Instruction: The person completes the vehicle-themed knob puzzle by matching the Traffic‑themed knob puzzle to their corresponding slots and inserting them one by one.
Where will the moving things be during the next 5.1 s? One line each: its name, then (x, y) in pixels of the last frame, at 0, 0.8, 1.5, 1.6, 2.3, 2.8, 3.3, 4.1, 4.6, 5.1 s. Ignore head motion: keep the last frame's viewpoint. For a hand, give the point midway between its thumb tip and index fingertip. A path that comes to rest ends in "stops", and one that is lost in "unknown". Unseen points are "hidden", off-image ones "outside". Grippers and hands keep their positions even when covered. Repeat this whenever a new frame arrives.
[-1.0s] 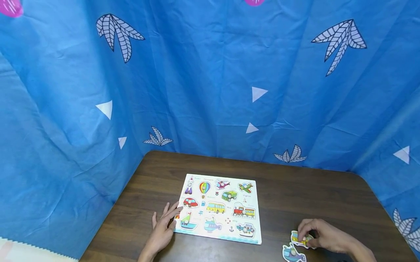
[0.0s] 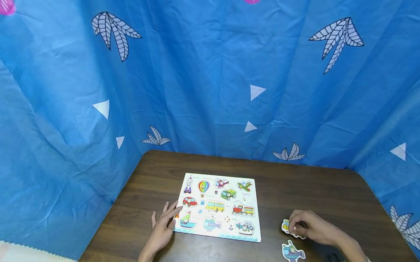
yellow bus puzzle piece: (293, 229) (259, 213) (231, 207) (227, 208) (215, 206) stops
right hand: (293, 235) (258, 219) (228, 211) (225, 211) (212, 210) (211, 210) (221, 207) (272, 230) (290, 246) (292, 257)

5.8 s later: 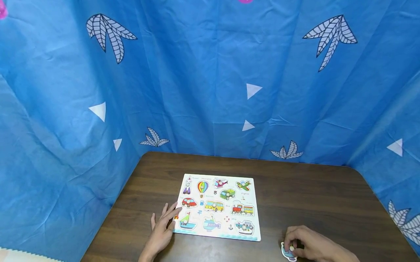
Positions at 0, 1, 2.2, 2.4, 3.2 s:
blue submarine puzzle piece: (292, 253) (260, 230) (215, 226) (212, 225) hidden
right hand: (289, 257) (257, 234) (211, 227) (208, 227) unknown

